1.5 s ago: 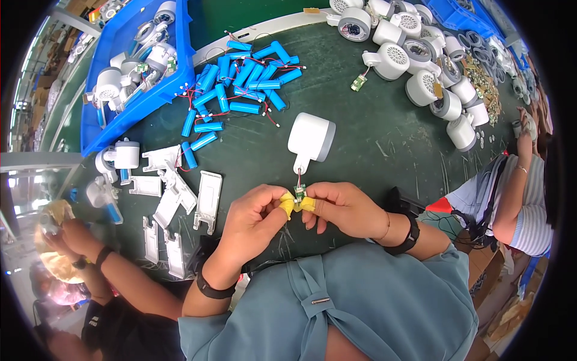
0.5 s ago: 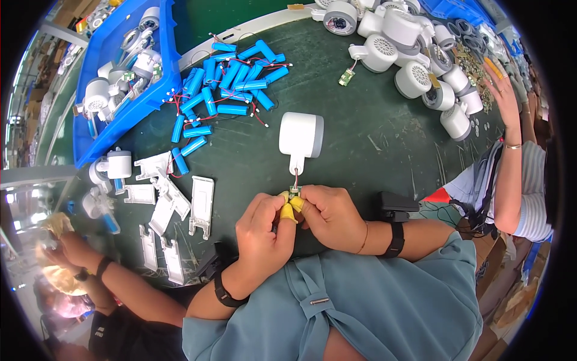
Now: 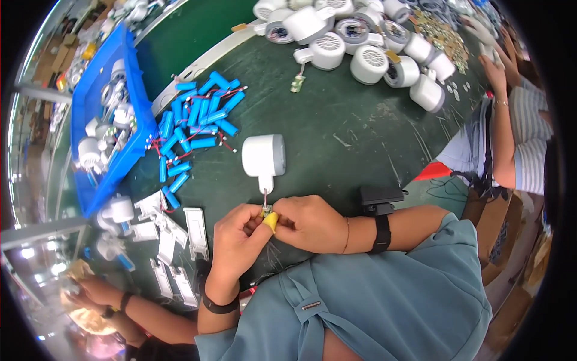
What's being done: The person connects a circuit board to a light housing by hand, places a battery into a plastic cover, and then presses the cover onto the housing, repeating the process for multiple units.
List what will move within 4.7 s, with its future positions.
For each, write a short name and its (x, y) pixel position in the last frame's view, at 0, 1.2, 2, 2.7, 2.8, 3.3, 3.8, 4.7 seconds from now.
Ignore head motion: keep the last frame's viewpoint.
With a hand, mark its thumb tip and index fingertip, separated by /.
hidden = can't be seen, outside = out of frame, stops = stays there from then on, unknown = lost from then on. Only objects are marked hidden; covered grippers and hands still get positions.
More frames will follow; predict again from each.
white round housing with circuit board: (263, 156) (258, 153) (258, 153) (219, 228) (181, 255) (96, 243) stops
white round housing with circuit board: (326, 51) (326, 51) (326, 51) (326, 51) (326, 51) (324, 57) (290, 131) (283, 146)
blue battery: hidden (256, 230) (261, 226) hidden hidden hidden (111, 261) (111, 261)
blue battery: (179, 182) (179, 182) (179, 182) (179, 182) (179, 182) (179, 182) (228, 209) hidden
white plastic cover: (197, 233) (206, 237) (252, 229) (182, 241) (176, 243) (138, 253) (112, 259) (112, 259)
left hand: (269, 221)/(265, 214) (193, 245)/(200, 218) (246, 249)/(234, 225) (191, 246)/(170, 215) (157, 256)/(141, 228) (126, 238)/(116, 230) (242, 232)/(237, 215) (263, 217)/(267, 203)
right hand: (274, 227)/(283, 218) (272, 234)/(259, 225) (272, 224)/(261, 222) (320, 84)/(312, 82) (317, 78)/(307, 79) (309, 86)/(305, 92) (291, 181)/(284, 185) (293, 206)/(286, 212)

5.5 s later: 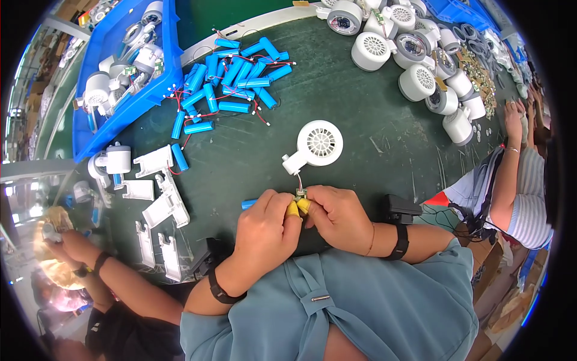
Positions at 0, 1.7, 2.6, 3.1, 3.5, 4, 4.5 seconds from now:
blue battery: (251, 204) (253, 203) (272, 224) (275, 234) (271, 231) (258, 220) (265, 219)
white plastic cover: (159, 210) (159, 210) (256, 212) (256, 213) (256, 211) (254, 215) (261, 223)
white plastic cover: (174, 199) (174, 199) (237, 187) (206, 192) (241, 195) stops
left hand: (289, 213)/(292, 201) (192, 232)/(183, 221) (215, 227)/(223, 202) (209, 212)/(198, 182) (237, 242)/(229, 209) (242, 242)/(227, 203) (246, 244)/(238, 204)
right hand: (310, 204)/(303, 202) (276, 214)/(267, 195) (296, 222)/(284, 209) (297, 229)/(285, 219) (294, 230)/(285, 220) (287, 228)/(277, 215) (299, 220)/(284, 209)

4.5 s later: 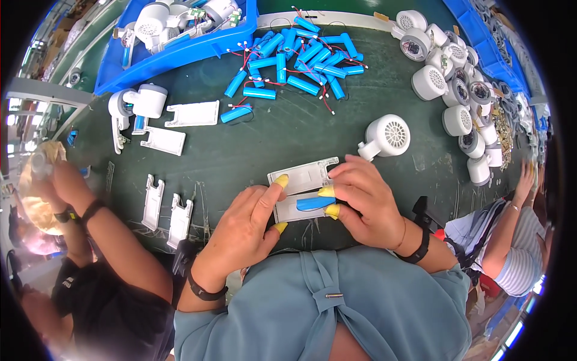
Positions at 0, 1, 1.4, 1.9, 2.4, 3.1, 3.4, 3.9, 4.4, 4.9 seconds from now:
white round housing with circuit board: (388, 136) (388, 136) (410, 172) (92, 135) (102, 127) (102, 127) (102, 127) (102, 127) hidden hidden
white round housing with circuit board: (429, 82) (429, 82) (429, 82) (429, 82) (429, 82) (429, 82) (429, 82) (429, 82) (429, 83) (406, 81)
blue battery: (315, 203) hidden hidden hidden (110, 164) (110, 164) (110, 164) (110, 164) hidden hidden
white plastic cover: (302, 207) (327, 200) (333, 210) (92, 170) (112, 162) (112, 162) (112, 162) (112, 162) hidden hidden
white plastic cover: (302, 176) (302, 176) (302, 176) (302, 176) (302, 176) (317, 195) (325, 195) (344, 146) (328, 169) (328, 169)
white plastic cover: (194, 114) (194, 114) (194, 114) (194, 114) (194, 114) (288, 172) (297, 180) (310, 201) (326, 196) (325, 196)
left hand: (272, 227)/(284, 182) (320, 214)/(330, 176) (329, 218)/(349, 197) (85, 156)/(82, 147) (210, 151)/(204, 124) (260, 203)/(265, 184) (273, 201)/(290, 183) (287, 218)/(297, 198) (288, 209)/(306, 195) (262, 179)/(273, 158)
right hand: (335, 213)/(328, 199) (413, 156)/(416, 133) (396, 149)/(385, 130) (388, 153)/(377, 140) (348, 182)/(345, 156) (331, 204)/(327, 187) (323, 224)/(327, 195) (366, 165)/(354, 145) (439, 100)/(440, 75) (419, 131)/(434, 103)

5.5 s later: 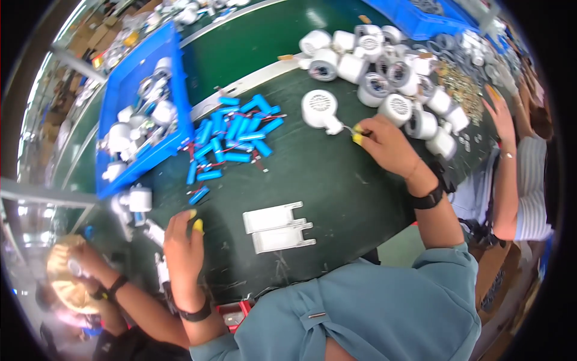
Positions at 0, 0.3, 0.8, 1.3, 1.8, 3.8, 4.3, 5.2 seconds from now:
white round housing with circuit board: (319, 108) (326, 116) (331, 126) (326, 135) stops
blue battery: (198, 196) (200, 194) (193, 171) (280, 171) (288, 171) (302, 174) (306, 162) (266, 218)
left hand: (192, 230)/(188, 214) (195, 207)/(190, 197) (198, 187)/(202, 180) (295, 196)/(303, 184) (302, 197)/(305, 189) (265, 207)/(264, 183) (244, 242)/(243, 214) (252, 242)/(244, 206)
right hand: (360, 138)/(358, 130) (339, 163)/(337, 165) (335, 182)/(328, 185) (323, 193)/(316, 198) (323, 195)/(317, 201) (327, 204)/(329, 190) (311, 183)/(309, 166) (289, 211)/(280, 209)

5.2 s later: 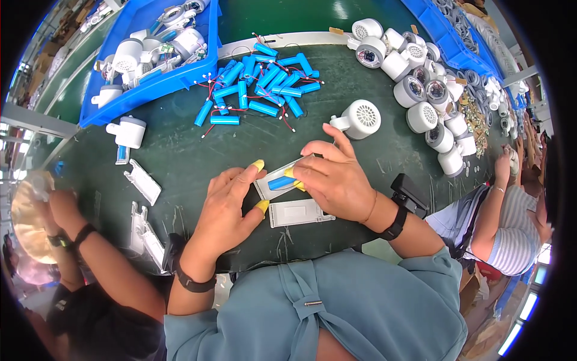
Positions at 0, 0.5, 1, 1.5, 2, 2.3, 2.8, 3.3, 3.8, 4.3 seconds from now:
white round housing with circuit board: (361, 119) (361, 119) (349, 130) (231, 165) (80, 156) (82, 159) hidden hidden hidden hidden
blue battery: (282, 182) (275, 182) (265, 179) (152, 168) (93, 163) (96, 167) (96, 167) hidden hidden hidden
white plastic cover: (281, 181) (286, 178) (283, 178) (187, 181) (94, 163) (97, 165) (97, 165) hidden hidden hidden
white plastic cover: (298, 212) (298, 212) (298, 212) (298, 212) (298, 212) (295, 214) (289, 232) (285, 236) (284, 234) (290, 233)
white plastic cover: (143, 181) (143, 181) (143, 181) (143, 181) (143, 181) (155, 174) (321, 173) (303, 200) (309, 200) (311, 204)
white plastic cover: (137, 229) (137, 229) (137, 229) (137, 229) (137, 229) (137, 229) (137, 229) (237, 164) (311, 150) (311, 150)
white plastic cover: (153, 245) (153, 245) (153, 245) (153, 245) (153, 245) (170, 238) (202, 222) (241, 204) (291, 179) (303, 180)
left hand: (254, 206)/(261, 163) (251, 203)/(257, 162) (312, 180)/(314, 136) (146, 175)/(142, 129) (86, 173)/(77, 164) (163, 206)/(147, 187) (198, 231)/(182, 204) (228, 216)/(227, 187) (241, 181)/(251, 157) (241, 186)/(247, 166)
right hand: (306, 180)/(299, 176) (340, 166)/(336, 140) (342, 154)/(360, 110) (318, 166)/(308, 131) (309, 173)/(303, 148) (310, 232)/(299, 200) (309, 244)/(294, 220) (305, 242)/(290, 234) (303, 247)/(286, 236) (331, 177)/(331, 148)

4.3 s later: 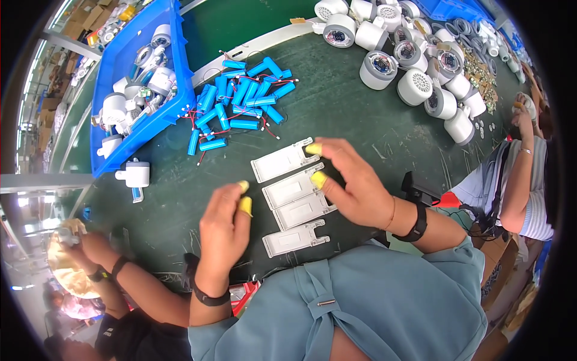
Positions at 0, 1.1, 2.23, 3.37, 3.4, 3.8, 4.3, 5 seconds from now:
white round housing with grey rim and circuit board: (379, 69) (379, 69) (379, 69) (327, 73) (329, 73) (337, 77) (342, 124) (340, 126)
blue battery: (213, 144) (230, 206) (208, 205) (218, 227) (216, 228) (216, 221) hidden hidden
blue battery: hidden (216, 164) (221, 142) stops
blue battery: hidden (240, 162) (240, 131) stops
left hand: (241, 202)/(241, 184) (214, 193)/(209, 176) (198, 190)/(198, 179) (196, 206)/(201, 198) (200, 205)/(204, 197) (216, 209)/(215, 200) (318, 202)/(323, 192) (322, 198)/(328, 189)
right hand: (324, 177)/(316, 148) (260, 185)/(252, 176) (246, 138)/(237, 104) (363, 107)/(360, 102) (368, 107)/(364, 101) (379, 117)/(375, 120) (354, 188)/(344, 194) (349, 196)/(340, 200)

